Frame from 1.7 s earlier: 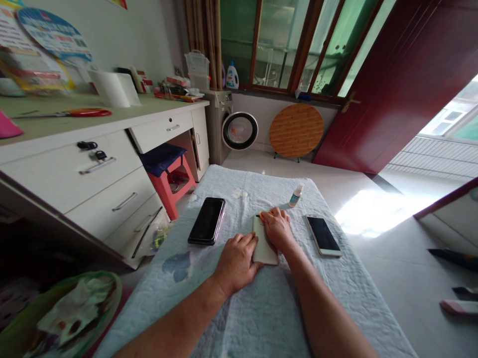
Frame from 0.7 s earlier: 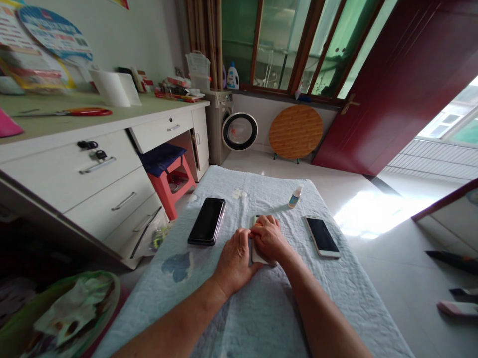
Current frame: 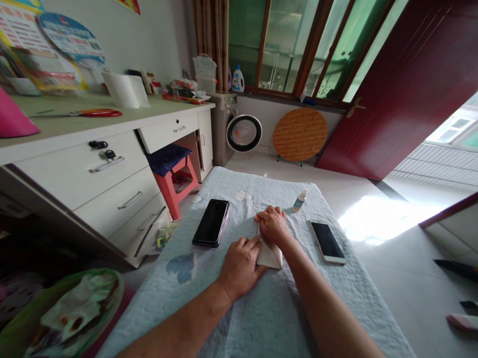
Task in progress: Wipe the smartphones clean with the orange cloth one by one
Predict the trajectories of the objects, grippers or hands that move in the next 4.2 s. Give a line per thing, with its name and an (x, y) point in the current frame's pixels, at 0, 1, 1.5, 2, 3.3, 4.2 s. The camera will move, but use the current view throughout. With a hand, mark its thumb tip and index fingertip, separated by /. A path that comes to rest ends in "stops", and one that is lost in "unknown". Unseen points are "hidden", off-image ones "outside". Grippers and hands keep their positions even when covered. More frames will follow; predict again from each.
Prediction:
orange cloth: (258, 219) (280, 231) (292, 270) (279, 262) (273, 222) hidden
left hand: (268, 266)/(266, 245) (268, 265)/(266, 246) (268, 266)/(266, 246) (267, 266)/(265, 246) (267, 267)/(265, 248) (263, 262)/(255, 225)
right hand: (259, 218)/(257, 219) (281, 230)/(282, 237) (285, 255)/(287, 265) (275, 258)/(272, 256) (273, 227)/(269, 226) (255, 249)/(253, 251)

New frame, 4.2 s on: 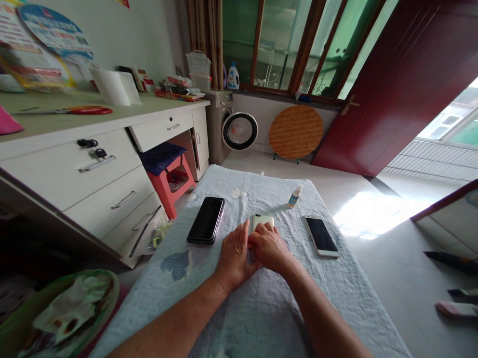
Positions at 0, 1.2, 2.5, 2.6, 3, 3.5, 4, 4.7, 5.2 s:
orange cloth: hidden hidden (281, 277) (270, 273) (275, 276) (294, 275) (275, 255) (263, 231) (272, 225)
left hand: (258, 257)/(249, 221) (255, 263)/(260, 231) (249, 256)/(264, 244) stops
right hand: (250, 245)/(248, 247) (251, 255)/(246, 253) (270, 268)/(268, 274) (262, 268)/(263, 275) (267, 268)/(265, 276) (285, 267)/(283, 274) (270, 246)/(267, 249) (264, 233)/(260, 234) (271, 226)/(269, 228)

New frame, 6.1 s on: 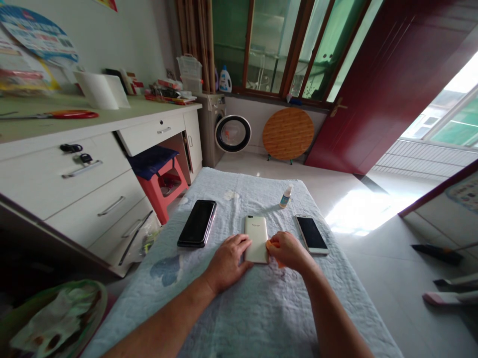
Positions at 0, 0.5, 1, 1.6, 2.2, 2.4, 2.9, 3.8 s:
orange cloth: (274, 252) (282, 266) (279, 249) (281, 239) (289, 243) stops
left hand: (251, 262)/(255, 243) (250, 262)/(254, 242) (251, 262)/(254, 243) (250, 262)/(252, 239) (254, 262)/(251, 238) (255, 265)/(251, 239) (258, 266)/(255, 239) (242, 237)/(247, 227)
right hand: (270, 244)/(273, 253) (275, 261)/(279, 269) (273, 245)/(273, 249) (278, 229)/(279, 232) (268, 240)/(265, 236) (269, 239)/(266, 233) (260, 235)/(261, 230) (253, 239)/(249, 235)

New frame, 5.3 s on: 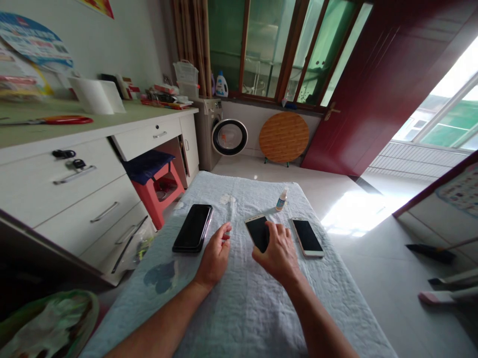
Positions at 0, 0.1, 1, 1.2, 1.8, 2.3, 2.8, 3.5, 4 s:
white smartphone: (261, 234) (275, 228) (307, 234) stops
black smartphone: (193, 227) (193, 227) (193, 227) (193, 227) (193, 227) (193, 227) (195, 225) (196, 224) (236, 244)
orange cloth: (282, 246) (282, 246) (282, 246) (282, 246) (282, 246) (274, 240) (272, 239) (270, 240) (266, 235)
left hand: (228, 240)/(230, 225) (230, 241)/(231, 226) (234, 244)/(235, 229) (234, 244)/(236, 230) (237, 247)/(241, 233) (230, 238)/(235, 225) (205, 226)/(193, 211) (204, 226)/(193, 208) (239, 253)/(237, 229)
right hand: (259, 246)/(266, 224) (271, 237)/(278, 218) (301, 236)/(311, 226) (301, 236)/(312, 225) (293, 226)/(296, 221) (273, 239)/(273, 236) (272, 240)/(271, 241) (273, 241)/(271, 241) (270, 237)/(266, 237)

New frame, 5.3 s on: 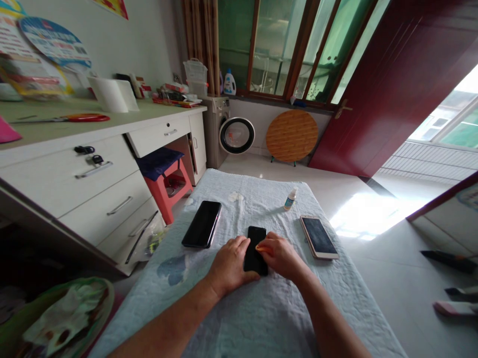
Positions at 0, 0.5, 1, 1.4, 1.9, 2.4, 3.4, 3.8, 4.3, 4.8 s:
orange cloth: (261, 249) (261, 254) (268, 230) (255, 230) (265, 230) (251, 230) (266, 228) (254, 224) (265, 226) (269, 232)
right hand: (264, 251)/(256, 251) (265, 254)/(259, 254) (269, 229)/(265, 230) (260, 232)/(251, 230) (267, 231)/(262, 234) (255, 231)/(249, 233) (269, 227)/(266, 233) (255, 224)/(254, 229) (267, 225)/(265, 230) (270, 230)/(270, 238)

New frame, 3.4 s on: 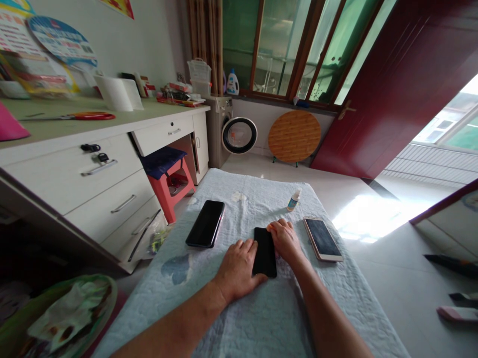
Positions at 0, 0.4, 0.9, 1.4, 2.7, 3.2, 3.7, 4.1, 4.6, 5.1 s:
orange cloth: (270, 229) (257, 225) (268, 227) (272, 233) (265, 250) (268, 228) (254, 252) (255, 235) (253, 234) (251, 232)
left hand: (267, 278)/(260, 244) (269, 279)/(259, 249) (270, 278)/(259, 245) (269, 274)/(259, 242) (264, 270)/(257, 241) (259, 269)/(258, 240) (260, 269)/(253, 229) (261, 268)/(255, 242) (262, 268)/(253, 230) (260, 265)/(256, 255)
right hand: (272, 228)/(269, 234) (259, 224)/(257, 230) (270, 225)/(269, 231) (273, 231)/(273, 239) (270, 251)/(263, 252) (268, 226)/(265, 230) (255, 252)/(252, 257) (257, 234)/(254, 237) (252, 225)/(250, 229) (252, 230)/(249, 233)

